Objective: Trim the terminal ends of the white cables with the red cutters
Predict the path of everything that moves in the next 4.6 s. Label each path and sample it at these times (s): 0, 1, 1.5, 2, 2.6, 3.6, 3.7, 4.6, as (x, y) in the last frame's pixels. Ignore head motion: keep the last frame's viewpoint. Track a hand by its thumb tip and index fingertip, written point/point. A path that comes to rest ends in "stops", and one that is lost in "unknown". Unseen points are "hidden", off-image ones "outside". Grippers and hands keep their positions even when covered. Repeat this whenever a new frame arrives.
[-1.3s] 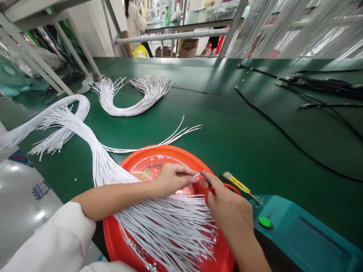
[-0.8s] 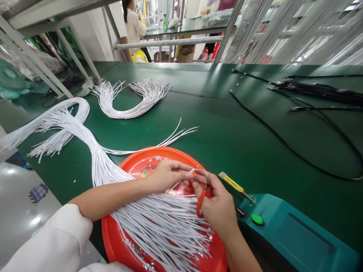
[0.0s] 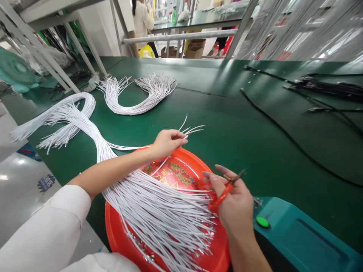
red-handled scissors: (225, 191) (257, 196) (260, 197) (248, 198) (238, 196) (214, 193) stops
white cable: (163, 162) (163, 157) stops
white cable: hidden (199, 162) (223, 164) (214, 181) (213, 175) (209, 177) stops
left hand: (188, 141)/(186, 140) (195, 163)/(192, 159) (230, 170)/(231, 168) (215, 184)/(215, 185) (215, 179)/(211, 179) (211, 180)/(210, 187) (210, 180)/(210, 187) (210, 177)/(209, 181)
right hand: (212, 172)/(216, 168) (237, 174)/(242, 170) (238, 175)/(247, 170) (225, 178)/(236, 174) (220, 178)/(225, 176) (206, 185)/(209, 194) (206, 186)/(209, 195) (205, 186)/(204, 186)

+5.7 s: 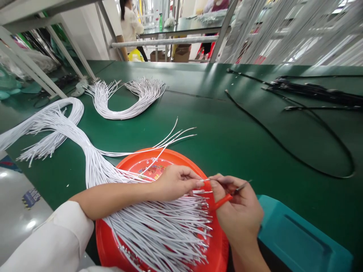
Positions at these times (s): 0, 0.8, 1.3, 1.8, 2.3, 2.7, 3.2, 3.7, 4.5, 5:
red-handled scissors: (227, 198) (223, 202) (230, 195) (220, 197) (220, 194) (221, 192) (240, 195) (245, 194) (249, 197) (233, 198)
white cable: (204, 180) (205, 186) (200, 180) (202, 182) (202, 180) (202, 178) (201, 180) (162, 138) (142, 162) (142, 162)
left hand: (206, 184)/(200, 186) (207, 187)/(198, 197) (200, 181)/(200, 183) (203, 184)/(199, 187) (203, 183)/(199, 188) (204, 180)/(200, 182) (192, 181)/(195, 185) (162, 143)/(162, 143) (197, 178)/(202, 179) (202, 181)/(206, 182)
right hand: (211, 182)/(218, 180) (209, 186)/(209, 182) (212, 178)/(217, 175) (205, 182)/(210, 177) (205, 180)/(211, 176) (207, 177)/(211, 174) (221, 175)/(232, 176) (227, 175)/(235, 174) (228, 177)/(236, 176) (213, 180)/(222, 178)

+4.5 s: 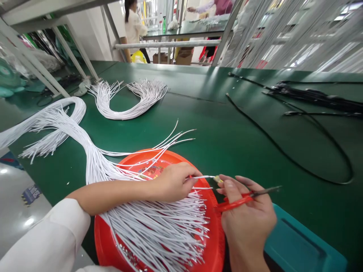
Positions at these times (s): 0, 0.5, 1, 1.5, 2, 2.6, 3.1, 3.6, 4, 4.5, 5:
red-handled scissors: (246, 199) (231, 199) (228, 199) (205, 196) (201, 197) (200, 197) (204, 198) (211, 197) (215, 197) (218, 196) (221, 199)
white cable: (201, 177) (203, 182) (202, 183) (198, 177) (199, 180) (197, 182) (198, 177) (195, 182) (197, 181) stops
left hand: (195, 179)/(201, 180) (201, 182)/(204, 184) (201, 185)/(200, 189) (199, 180)/(202, 183) (199, 182)/(200, 187) (195, 184)/(196, 189) (196, 180)/(197, 183) (194, 184)/(194, 187) (196, 184)/(194, 186) (196, 181)/(195, 184) (191, 182)/(194, 180)
right hand: (226, 179)/(234, 178) (212, 182)/(221, 180) (209, 181)/(219, 181) (193, 186)/(196, 186) (194, 189)/(196, 193) (192, 189)/(194, 195) (193, 189)/(195, 187) (199, 182)/(207, 180) (201, 180)/(210, 183) (202, 180)/(215, 188) (201, 182)/(216, 189)

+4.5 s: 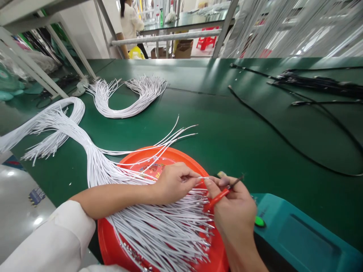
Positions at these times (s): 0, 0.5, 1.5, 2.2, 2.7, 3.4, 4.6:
red-handled scissors: (223, 193) (226, 196) (230, 192) (227, 193) (213, 194) (204, 190) (204, 195)
white cable: (201, 178) (203, 179) (202, 180) (201, 185) (195, 171) (194, 172) (197, 178)
left hand: (199, 178)/(198, 181) (194, 179)/(197, 177) (199, 181)/(201, 185) (196, 186)/(195, 191) (198, 173)/(197, 175) (200, 172)/(196, 176) (199, 181)/(199, 183)
right hand: (205, 177)/(219, 185) (204, 179)/(220, 185) (209, 177)/(217, 174) (206, 182)/(218, 179) (198, 184)/(204, 185) (200, 186)/(202, 180) (193, 186)/(197, 190)

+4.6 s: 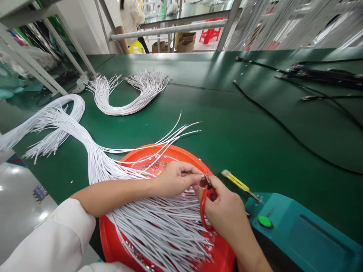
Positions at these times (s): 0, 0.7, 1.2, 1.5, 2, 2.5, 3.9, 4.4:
red-handled scissors: (206, 194) (206, 195) (221, 189) (221, 188) (213, 190) (213, 191) (240, 189) (234, 192)
white cable: (200, 177) (200, 176) (199, 178) (197, 180) (197, 182) (197, 183) (197, 167) (203, 173)
left hand: (202, 179)/(202, 182) (196, 177)/(201, 181) (196, 179)/(197, 185) (194, 180)/(195, 186) (189, 185)/(194, 187) (184, 187)/(189, 188) (199, 169)/(198, 172) (202, 177)/(202, 181)
right hand: (196, 185)/(200, 189) (198, 187)/(200, 193) (213, 182)/(207, 174) (215, 189)/(197, 179) (208, 190)/(201, 185) (209, 192)/(203, 189) (223, 173)/(230, 176) (213, 177)/(220, 174)

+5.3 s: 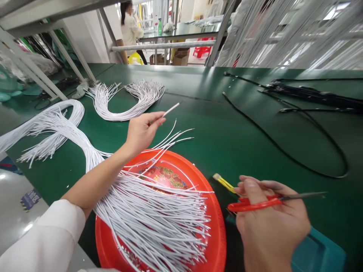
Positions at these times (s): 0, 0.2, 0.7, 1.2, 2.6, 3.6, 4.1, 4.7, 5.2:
red-handled scissors: (271, 201) (273, 202) (259, 199) (232, 196) (231, 195) (205, 196) (228, 194) (226, 196) (221, 198)
white cable: hidden hidden (206, 190) (203, 183) (204, 180) (201, 180) (203, 179) (203, 180) (204, 182)
left hand: (162, 118)/(165, 114) (166, 121)/(168, 111) (202, 190)/(203, 192) (202, 185)/(207, 180) (203, 181)/(199, 186) (204, 182)/(201, 185) (203, 181)/(201, 184) (207, 182)/(198, 185) (208, 182)/(200, 191)
right hand: (244, 177)/(262, 183) (247, 177)/(264, 183) (237, 177)/(248, 180) (213, 181)/(221, 181) (212, 180)/(219, 183) (193, 189)/(194, 190) (210, 180)/(218, 179) (207, 181)/(217, 186) (207, 186)/(214, 186)

